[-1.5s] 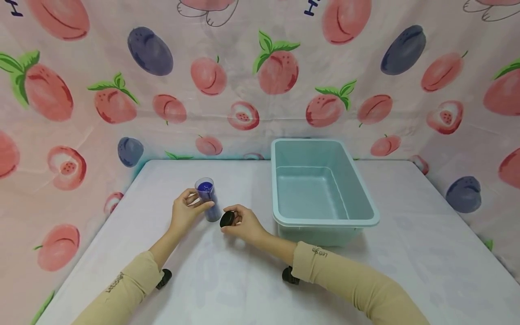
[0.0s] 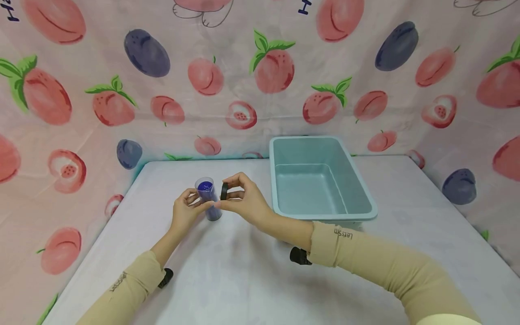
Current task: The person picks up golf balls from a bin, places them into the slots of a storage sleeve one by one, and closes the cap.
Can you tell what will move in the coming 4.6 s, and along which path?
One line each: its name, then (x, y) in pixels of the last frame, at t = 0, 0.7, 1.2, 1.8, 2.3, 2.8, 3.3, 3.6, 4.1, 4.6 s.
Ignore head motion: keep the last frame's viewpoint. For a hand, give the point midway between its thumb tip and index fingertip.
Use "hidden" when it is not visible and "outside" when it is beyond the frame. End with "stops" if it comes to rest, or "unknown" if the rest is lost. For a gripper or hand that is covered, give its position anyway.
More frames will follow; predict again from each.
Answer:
round black cap: (224, 190) (210, 172) (205, 170) (195, 161) (199, 174) (200, 182) (199, 184) (200, 184) stops
left hand: (210, 198) (210, 197) (209, 195) (209, 196) (209, 197) (209, 197) (210, 197) (209, 197) (209, 196) (202, 189)
right hand: (221, 193) (205, 175) (201, 173) (193, 166) (197, 179) (201, 187) (203, 188) (204, 189) (205, 187) (220, 187)

